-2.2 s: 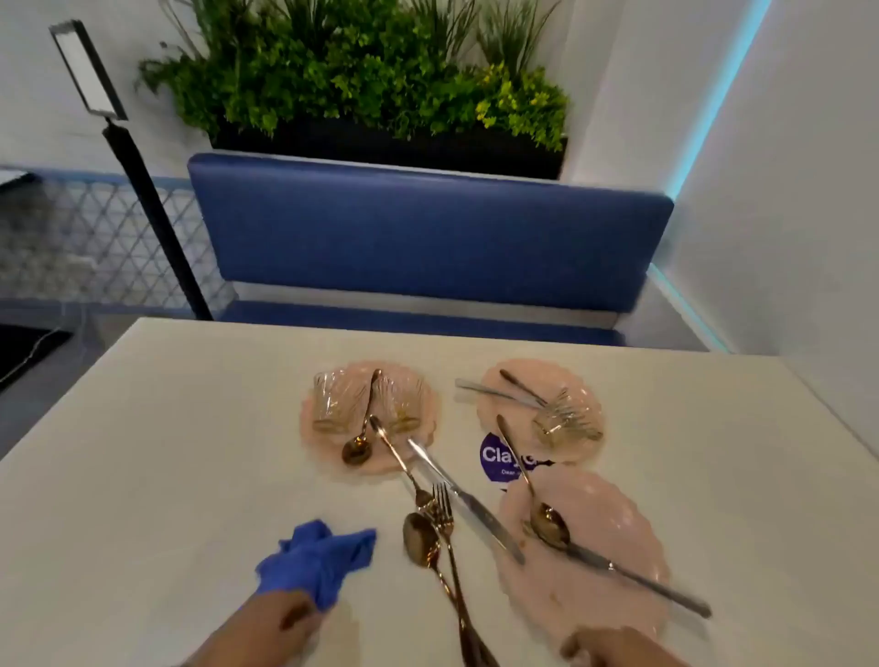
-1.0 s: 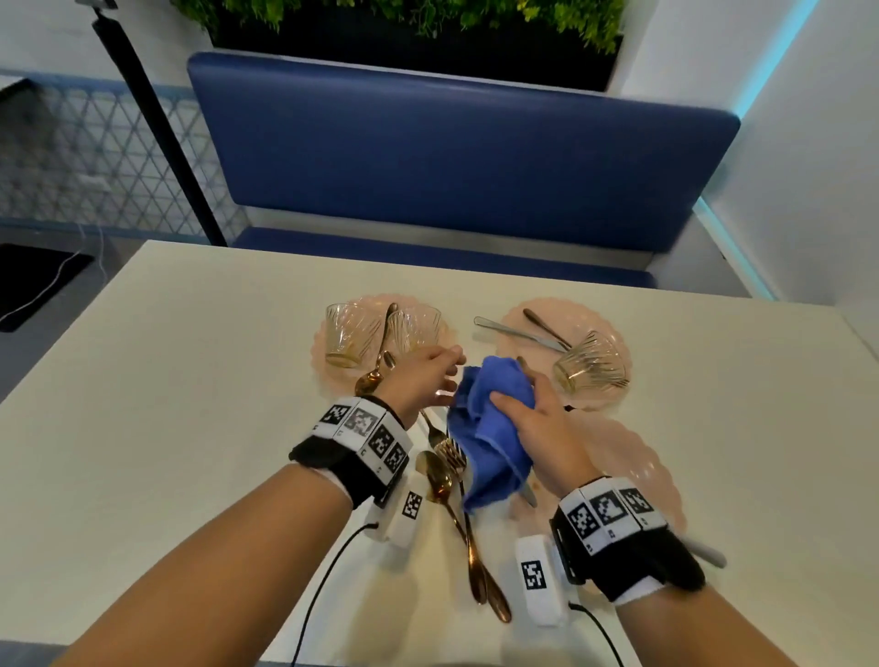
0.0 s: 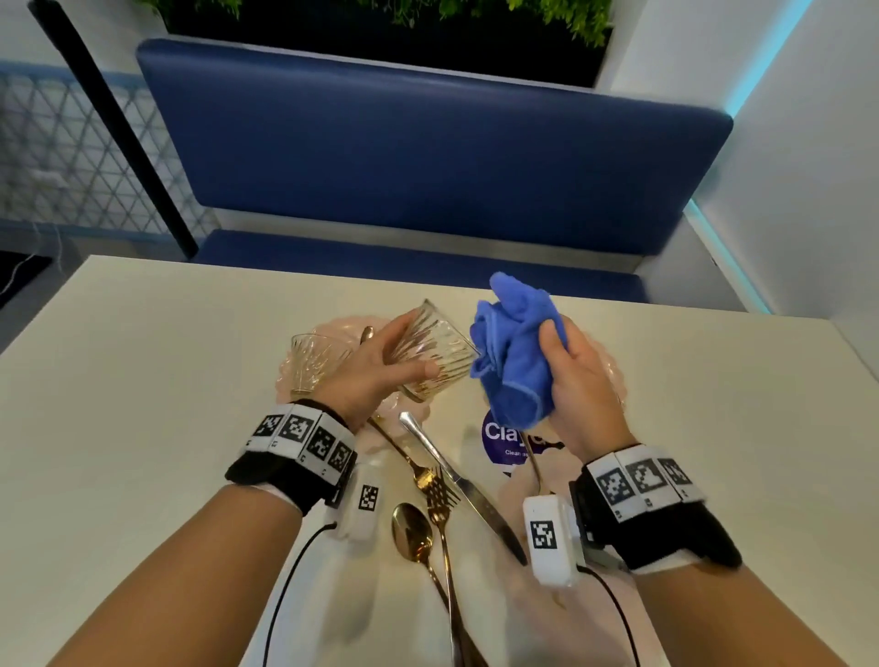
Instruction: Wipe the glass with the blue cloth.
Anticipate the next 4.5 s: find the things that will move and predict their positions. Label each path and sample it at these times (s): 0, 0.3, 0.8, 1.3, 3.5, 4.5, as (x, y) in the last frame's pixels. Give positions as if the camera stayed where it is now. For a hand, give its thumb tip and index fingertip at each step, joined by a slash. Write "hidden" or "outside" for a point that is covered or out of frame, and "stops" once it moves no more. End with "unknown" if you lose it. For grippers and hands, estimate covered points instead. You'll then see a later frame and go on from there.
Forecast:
blue cloth: (515, 349) (439, 382) (429, 381) (444, 399) (489, 411) (520, 423)
ribbed clear glass: (434, 349) (431, 369) (418, 371) (419, 384) (226, 427) (218, 431)
left hand: (443, 372)/(431, 317) (420, 316)/(452, 350) (408, 309)/(440, 368) (412, 324)/(424, 342) (271, 448)/(179, 397) (351, 379)/(299, 353)
right hand: (540, 321)/(514, 311) (405, 451)/(416, 357) (392, 427)/(412, 378) (401, 421)/(392, 381) (530, 383)/(484, 354) (554, 367)/(504, 357)

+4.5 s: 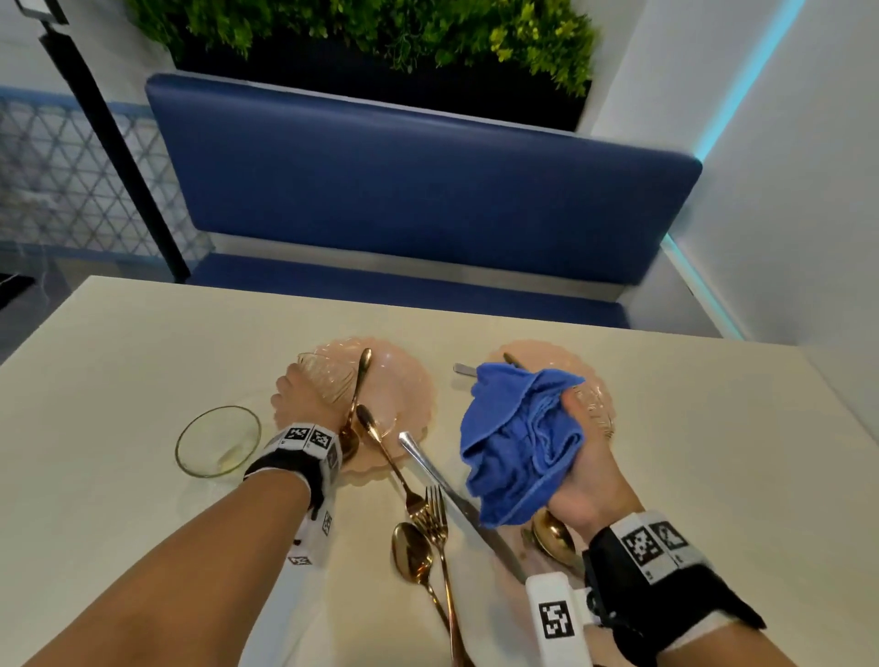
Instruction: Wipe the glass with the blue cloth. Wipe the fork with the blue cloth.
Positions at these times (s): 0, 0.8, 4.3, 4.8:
blue cloth: (519, 440) (442, 435) hidden (575, 515)
ribbed clear glass: (324, 378) (442, 416) (165, 542) (165, 542)
left hand: (351, 399)/(299, 373) (437, 371)/(444, 389) (257, 527)/(219, 505) (409, 461)/(396, 489)
right hand: (554, 384)/(505, 376) (411, 459)/(417, 460) unknown

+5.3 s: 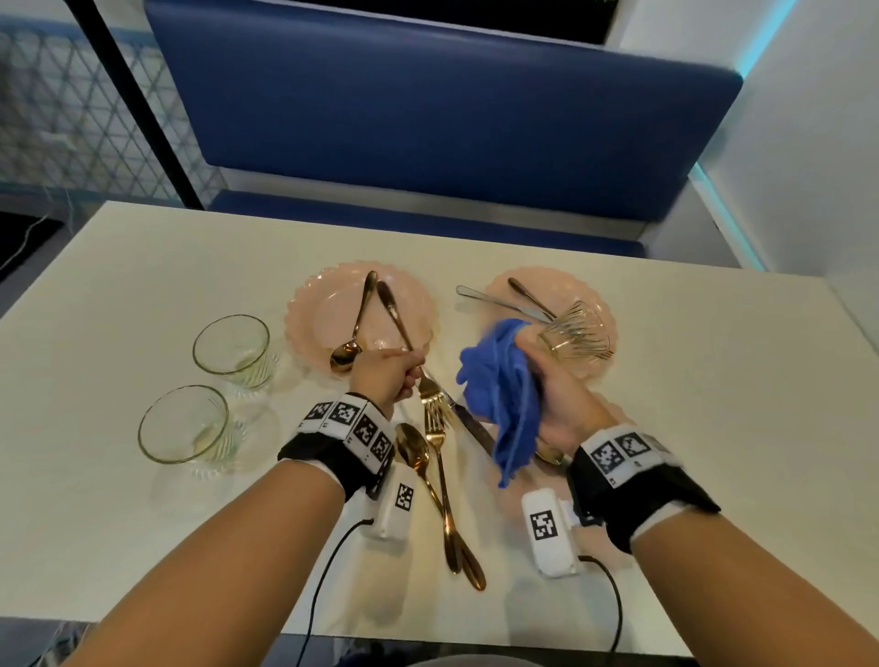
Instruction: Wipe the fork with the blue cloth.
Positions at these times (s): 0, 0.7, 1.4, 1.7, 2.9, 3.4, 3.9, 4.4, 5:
blue cloth: (503, 389) (470, 379) (575, 294) (511, 337) (445, 443) (501, 413) (566, 379) (588, 409) (548, 421)
gold fork: (411, 347) (441, 268) (441, 293) (469, 308) (313, 330) (304, 477) (314, 463) (285, 488) (285, 488)
gold fork: (444, 481) (444, 481) (444, 481) (444, 481) (444, 481) (444, 481) (444, 481) (444, 481) (459, 444)
left hand: (420, 355)/(423, 360) (451, 288)/(459, 298) (375, 276)/(384, 305) (414, 317)/(433, 340) (320, 312)/(332, 311) (316, 454)/(320, 463) (330, 438)/(325, 433) (447, 470)/(435, 482) (462, 430)/(466, 443)
right hand: (514, 328)/(477, 343) (454, 358)/(445, 332) (575, 252)/(572, 249) (542, 288)/(520, 289) (403, 411)/(407, 409) unknown

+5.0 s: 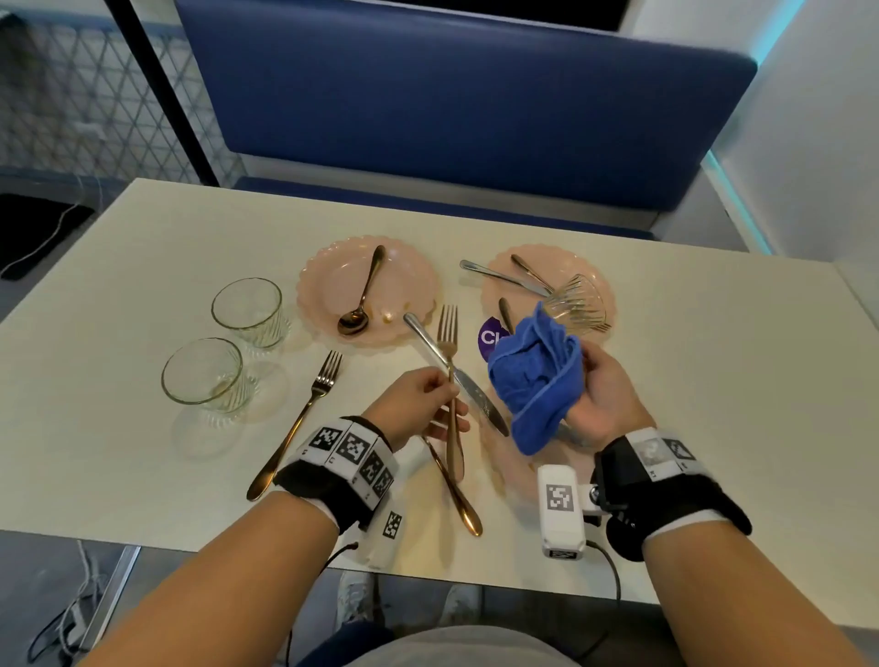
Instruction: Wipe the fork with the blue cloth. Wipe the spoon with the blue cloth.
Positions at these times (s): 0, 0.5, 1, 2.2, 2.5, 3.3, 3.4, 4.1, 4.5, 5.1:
blue cloth: (537, 374) (507, 332) (522, 272) (403, 370) (453, 332) (526, 303) (528, 310) (527, 336) (511, 363) (478, 319)
gold fork: (452, 389) (469, 357) (433, 301) (360, 286) (324, 356) (318, 429) stops
gold spoon: (448, 481) (448, 481) (448, 481) (448, 481) (448, 481) (432, 457) (433, 457) (427, 456) (410, 422) (431, 378)
left hand: (456, 381)/(459, 392) (478, 339)/(475, 353) (434, 305)/(433, 322) (356, 277)/(369, 270) (324, 341)/(336, 336) (452, 435)/(427, 463) (457, 442)/(431, 462) (435, 445)/(432, 460) (412, 403)/(419, 415) (445, 354)/(441, 366)
right hand: (553, 333)/(525, 328) (496, 289)/(522, 267) (562, 204)/(529, 241) (371, 345)/(377, 336) (456, 284)/(448, 273) (564, 258)/(529, 255) (566, 264)/(532, 262) (561, 290)/(540, 281) (546, 314)/(503, 312) (465, 302)/(474, 291)

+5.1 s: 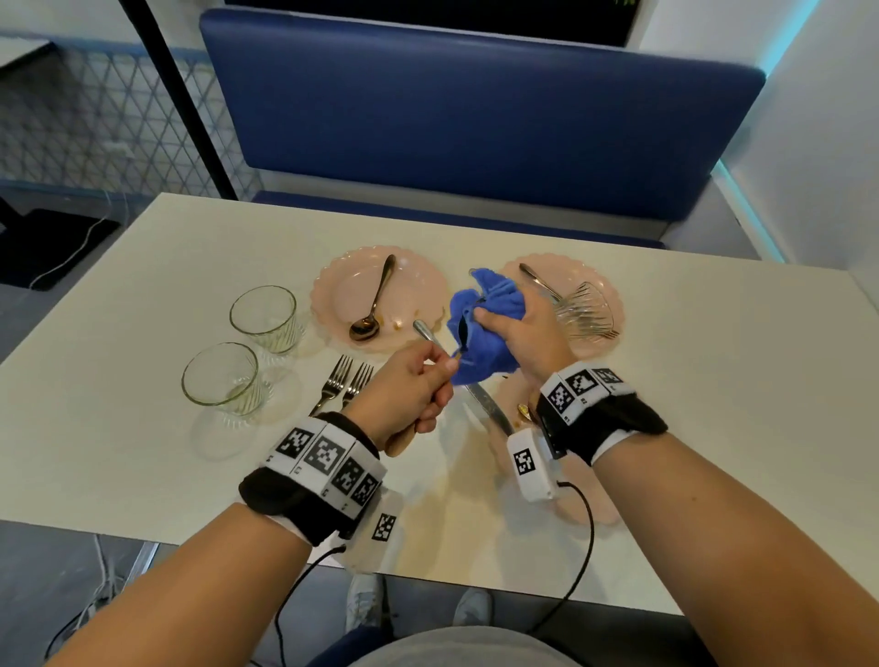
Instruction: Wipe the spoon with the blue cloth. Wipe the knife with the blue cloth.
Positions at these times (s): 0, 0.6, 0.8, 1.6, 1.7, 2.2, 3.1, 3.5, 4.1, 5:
blue cloth: (485, 326) (499, 332) (473, 340) (494, 360) (517, 321) (569, 297) (531, 336) (529, 374) (598, 279) (457, 329)
gold spoon: (437, 378) (481, 343) (483, 332) (359, 345) (362, 400) (361, 422) hidden hidden (366, 400) (366, 400)
silver table knife: (470, 384) (470, 384) (470, 384) (470, 384) (470, 384) (470, 384) (508, 315) (494, 291) (521, 280) (447, 270)
left hand: (452, 358)/(449, 370) (451, 371)/(465, 390) (460, 360)/(466, 375) (356, 328)/(370, 330) (370, 385)/(378, 393) (367, 413)/(366, 411) (480, 315)/(483, 318) (455, 276)/(462, 281) (437, 320)/(453, 334) (437, 281)/(445, 278)
right hand: (473, 309)/(481, 299) (502, 299)/(502, 309) (474, 314)/(480, 299) (496, 317)/(490, 290) (538, 284)/(521, 263) (608, 265)/(578, 262) (527, 310)/(515, 303) (507, 360)/(503, 344) (612, 241)/(604, 247) (448, 311)/(447, 303)

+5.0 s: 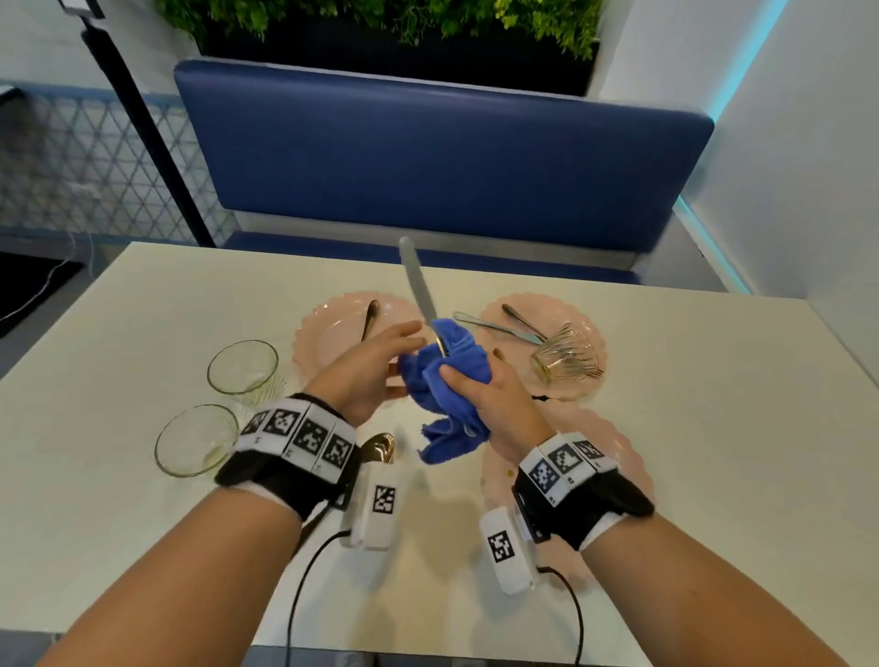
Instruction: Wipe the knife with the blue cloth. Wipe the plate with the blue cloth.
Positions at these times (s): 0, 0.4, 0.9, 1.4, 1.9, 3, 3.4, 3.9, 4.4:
blue cloth: (448, 385) (468, 435) (524, 346) (494, 336) (470, 336) (436, 350) (548, 291) (519, 315) (478, 342)
silver table knife: (437, 330) (373, 355) (392, 505) (382, 502) stops
gold spoon: (369, 322) (369, 322) (369, 322) (369, 322) (369, 325) (400, 281) (464, 326) (486, 350) (481, 317)
left hand: (426, 337)/(433, 332) (375, 343)/(393, 349) (404, 503)/(388, 492) (381, 391)/(374, 399) (372, 330)/(357, 339) (391, 247)/(402, 253) (435, 343)/(442, 357) (468, 386)/(471, 398) (452, 349)/(458, 355)
right hand: (438, 368)/(436, 358) (444, 418)/(439, 401) (548, 299)/(532, 292) (525, 285)/(506, 282) (496, 294)/(473, 292) (421, 343)/(415, 333) (537, 274)/(550, 277) (515, 299)/(519, 309) (474, 336)/(462, 338)

